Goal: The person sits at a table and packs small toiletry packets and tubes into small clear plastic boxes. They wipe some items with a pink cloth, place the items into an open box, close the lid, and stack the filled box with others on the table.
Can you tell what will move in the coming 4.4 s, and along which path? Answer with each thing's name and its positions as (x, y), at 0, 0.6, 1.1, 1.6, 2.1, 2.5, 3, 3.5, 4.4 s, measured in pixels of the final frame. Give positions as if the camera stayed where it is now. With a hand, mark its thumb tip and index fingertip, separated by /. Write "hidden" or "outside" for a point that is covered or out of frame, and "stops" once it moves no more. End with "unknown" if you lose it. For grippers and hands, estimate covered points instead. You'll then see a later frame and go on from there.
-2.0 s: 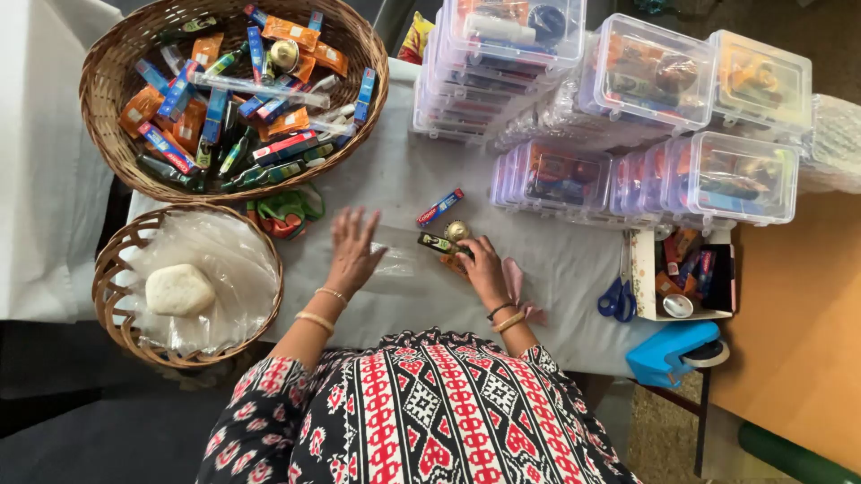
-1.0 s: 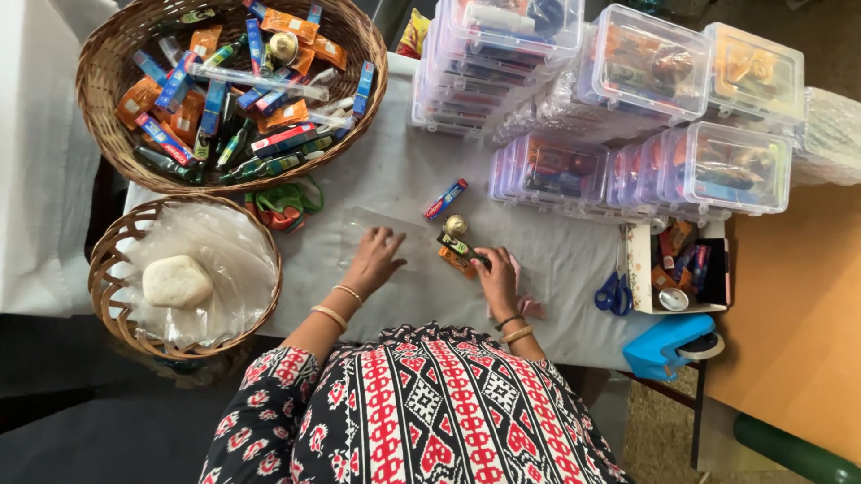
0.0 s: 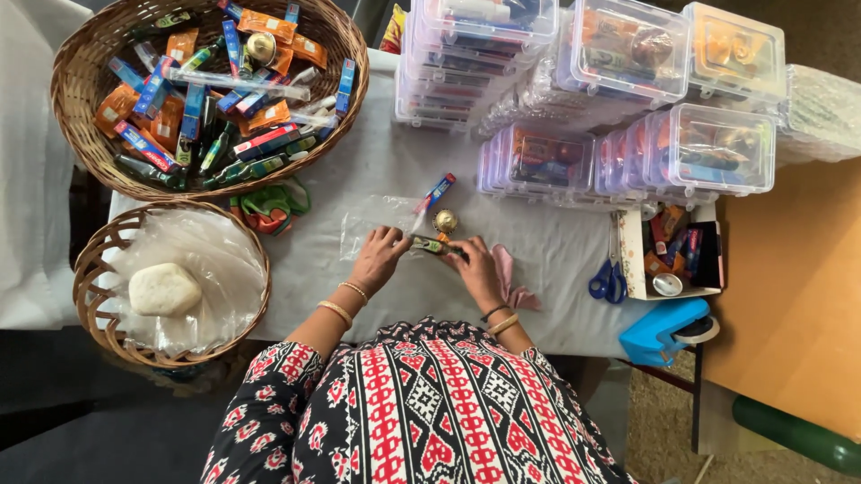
clear plastic pouch: (378, 229) (377, 222) (391, 221) (397, 235) (398, 233) stops
small dark green bottle: (433, 246) (453, 236) (431, 242) (398, 241) (393, 242) (390, 248) (388, 246) (382, 239) (384, 231)
blue and red toothpaste box: (435, 195) (435, 195) (435, 195) (435, 195) (435, 195) (435, 195) (435, 195) (432, 197) (464, 221)
left hand: (398, 251)/(408, 242) (402, 242)/(405, 235) (411, 248)/(422, 239) (364, 234)/(367, 214) (368, 235)/(373, 216) (367, 234)/(373, 216) (366, 231)/(371, 214) (360, 228)/(365, 212) (357, 227)/(361, 206)
right hand: (449, 255)/(451, 243) (465, 246)/(470, 237) (434, 250)/(435, 235) (421, 254)/(419, 240) (410, 258)/(407, 238) (410, 263)/(399, 242) (408, 258)/(412, 248) (460, 200)/(453, 187) (479, 236)/(486, 223)

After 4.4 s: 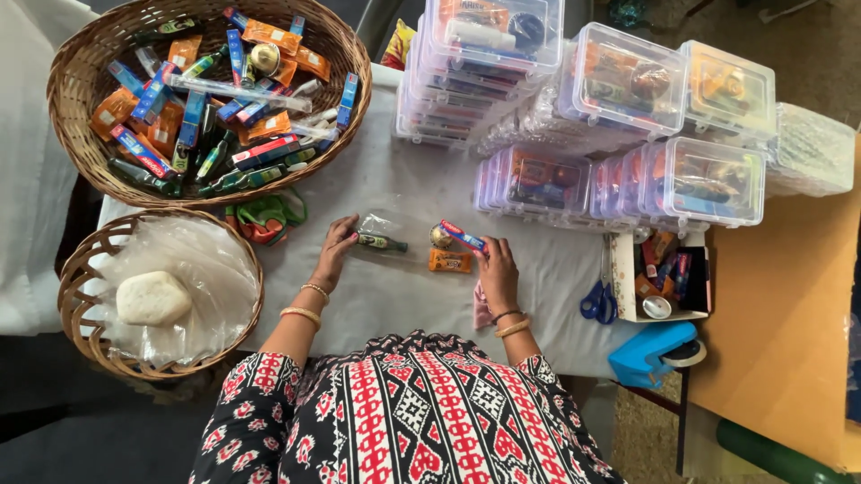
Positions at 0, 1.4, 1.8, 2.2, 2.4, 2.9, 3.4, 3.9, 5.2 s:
blue and red toothpaste box: (461, 237) (453, 246) (421, 231) (403, 224) (403, 224) (384, 235) stops
orange soap packet: (449, 261) (449, 261) (449, 261) (449, 261) (449, 261) (449, 261) (444, 263) (461, 251) (415, 223)
left hand: (355, 237)/(359, 216) (394, 244)/(400, 240) (395, 250)/(397, 245) (361, 248)/(354, 220) (367, 256)/(361, 220) stops
right hand: (476, 251)/(483, 239) (465, 258)/(471, 247) (439, 245)/(439, 227) (422, 235)/(424, 222) (420, 243)/(417, 225) (412, 245)/(403, 228) (448, 254)/(449, 238) (461, 252)/(465, 239) (441, 219)/(442, 213)

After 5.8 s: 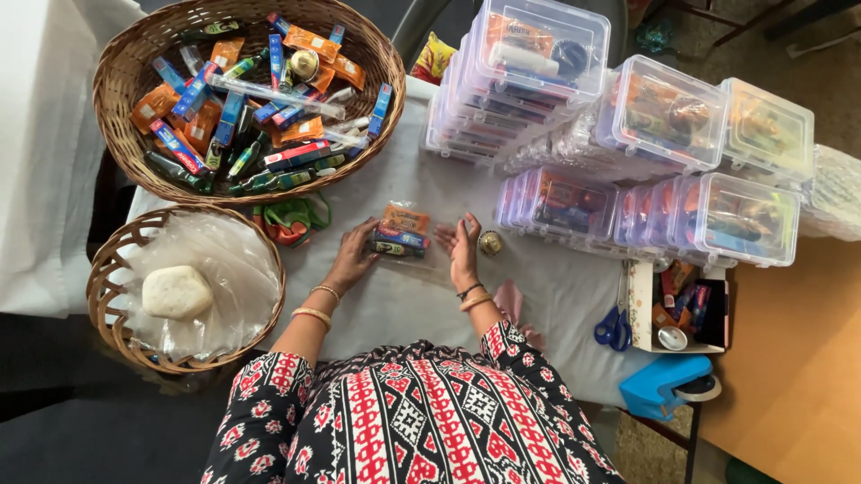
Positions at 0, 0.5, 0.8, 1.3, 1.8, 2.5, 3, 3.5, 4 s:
small gold-lidded jar: (490, 242) (490, 242) (490, 242) (491, 245) (477, 236) (441, 228) (462, 242) (461, 251) (457, 256)
left hand: (377, 259)/(379, 220) (378, 259)/(379, 219) (378, 258)/(381, 217) (379, 257)/(382, 218) (378, 257)/(381, 217) (377, 258)/(380, 220) (378, 258)/(381, 220) (378, 258)/(381, 220) (413, 269)/(432, 251)
right hand: (462, 221)/(464, 212) (446, 220)/(449, 205) (435, 223)/(438, 202) (486, 256)/(495, 236) (467, 243)/(482, 227) (453, 233)/(457, 220) (475, 239)/(468, 231) (474, 243)/(466, 237) (452, 259)/(454, 246)

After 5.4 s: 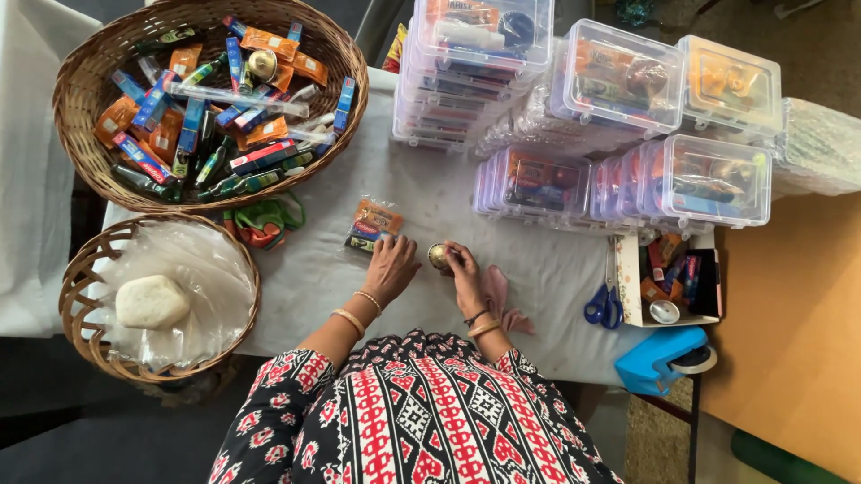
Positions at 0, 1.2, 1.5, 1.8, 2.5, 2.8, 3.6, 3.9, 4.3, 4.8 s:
small dark green bottle: (362, 245) (362, 249) (389, 259) (388, 258) hidden hidden hidden (376, 249) stops
blue and red toothpaste box: (369, 234) (368, 236) (390, 246) (391, 247) (393, 244) (394, 243) (382, 238) stops
small gold-lidded jar: (440, 254) (403, 229) (400, 227) (397, 227) (399, 224) stops
pink cloth: (500, 297) (500, 297) (500, 297) (500, 297) (500, 297) (500, 297) (495, 299) (449, 272) (342, 227) (406, 281)
left hand: (419, 266)/(412, 249) (404, 264)/(413, 248) (380, 253)/(376, 227) (390, 265)/(380, 234) (395, 264)/(386, 225) (396, 261)/(389, 223) (401, 260)/(400, 222) (365, 258)/(351, 226) (356, 258)/(348, 234) (363, 260)/(366, 235)
right hand: (447, 252)/(445, 243) (414, 239)/(425, 227) (411, 238)/(421, 231) (412, 236)/(414, 226) (413, 243)/(414, 221) (413, 247)/(413, 218) (482, 311)/(485, 289) (457, 269)/(453, 257) (356, 245)/(339, 222) (419, 289)/(406, 268)

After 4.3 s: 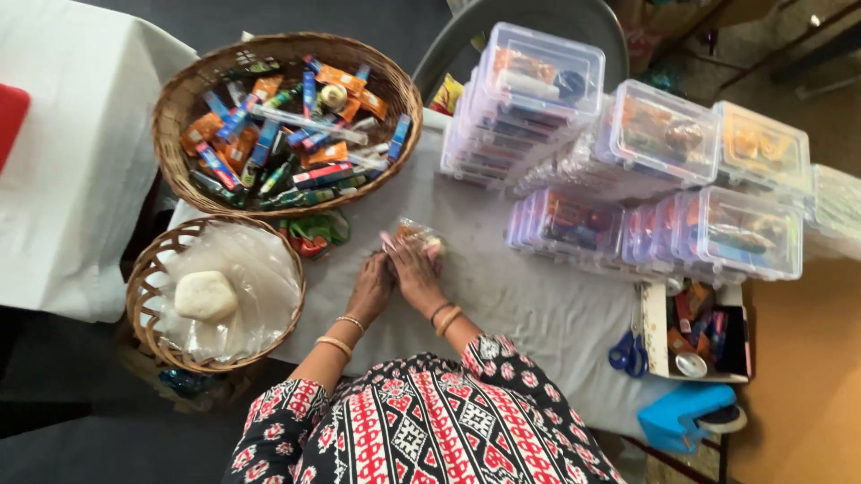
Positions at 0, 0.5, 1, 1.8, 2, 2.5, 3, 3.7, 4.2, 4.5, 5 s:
clear plastic pouch: (418, 247) (418, 249) (418, 251) (420, 253) (422, 252) (419, 263) (427, 292) (448, 285) (432, 279) (438, 289) (441, 283)
small dark green bottle: (415, 270) (415, 270) (415, 270) (415, 270) (415, 270) (417, 280) (435, 308) (463, 295) (452, 283) stops
blue and red toothpaste box: (418, 259) (418, 259) (418, 259) (418, 259) (418, 259) (427, 270) (431, 295) (452, 288) (437, 281) stops
orange soap packet: (408, 234) (408, 234) (408, 234) (408, 234) (408, 234) (408, 265) (408, 298) (433, 297) (421, 295) (435, 310) (436, 315)
small gold-lidded jar: (433, 246) (433, 246) (433, 246) (433, 246) (433, 246) (435, 251) (419, 266) (434, 264) (415, 265) stops
pink cloth: (394, 243) (447, 303) (437, 261) (443, 291) (473, 301) (462, 306) (479, 274) (468, 262) (487, 288) (441, 255) (434, 284)
left hand: (393, 278)/(388, 254) (400, 280)/(406, 257) (403, 285)/(408, 256) (404, 285)/(409, 257) (417, 273)/(413, 245) (439, 272)/(431, 237) (427, 274)/(429, 269) (447, 265)/(441, 258) (426, 261)/(416, 253) (431, 264)/(432, 254) (426, 258)/(433, 252)
right hand: (397, 264)/(385, 241) (451, 314)/(441, 292) (443, 279)/(449, 255) (460, 301)/(447, 282) (481, 312)/(477, 295) (472, 318)/(465, 295) (483, 282)/(479, 269) (477, 265)/(451, 257) (486, 291)/(477, 282) (444, 275)/(448, 248) (439, 289)/(430, 275)

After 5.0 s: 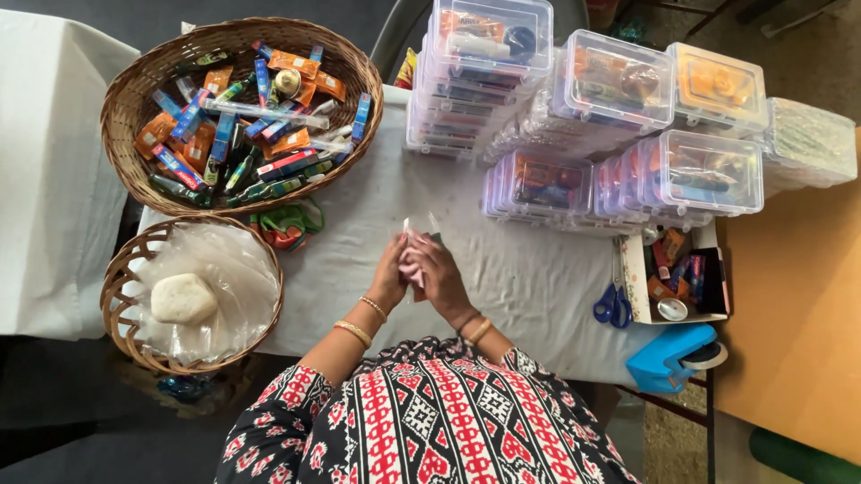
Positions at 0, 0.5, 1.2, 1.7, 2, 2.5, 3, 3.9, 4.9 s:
clear plastic pouch: (420, 259) (411, 255) (429, 269) (403, 251) (402, 228) stops
small dark green bottle: (430, 257) (428, 255) (447, 279) (408, 269) (402, 247) hidden hidden (406, 241) (406, 241)
blue and red toothpaste box: (417, 257) (416, 255) (434, 274) (405, 259) (401, 235) hidden hidden (406, 231) (406, 231)
orange soap packet: (420, 292) (405, 277) (419, 284) (385, 259) (386, 234) (380, 226) stops
small gold-lidded jar: (396, 249) (397, 251) (411, 254) (403, 228) (404, 220) (405, 207) stops
pink cloth: (413, 261) (437, 300) (464, 247) (494, 283) (501, 316) (505, 312) (508, 314) (500, 303) (479, 304)
left hand: (404, 237)/(412, 231) (391, 237)/(399, 227) (421, 259)/(418, 247) (412, 241)/(408, 229) (417, 215)/(410, 182) (438, 243)/(428, 203) (436, 246)/(427, 203) (475, 318)/(485, 308) (471, 308)/(475, 297)
right hand: (419, 265)/(408, 252) (440, 301)/(431, 291) (456, 244)/(452, 237) (487, 283)/(493, 272) (500, 321)/(503, 301) (504, 317)/(507, 298) (506, 316)/(511, 298) (499, 325)/(513, 288) (820, 346)/(836, 340)

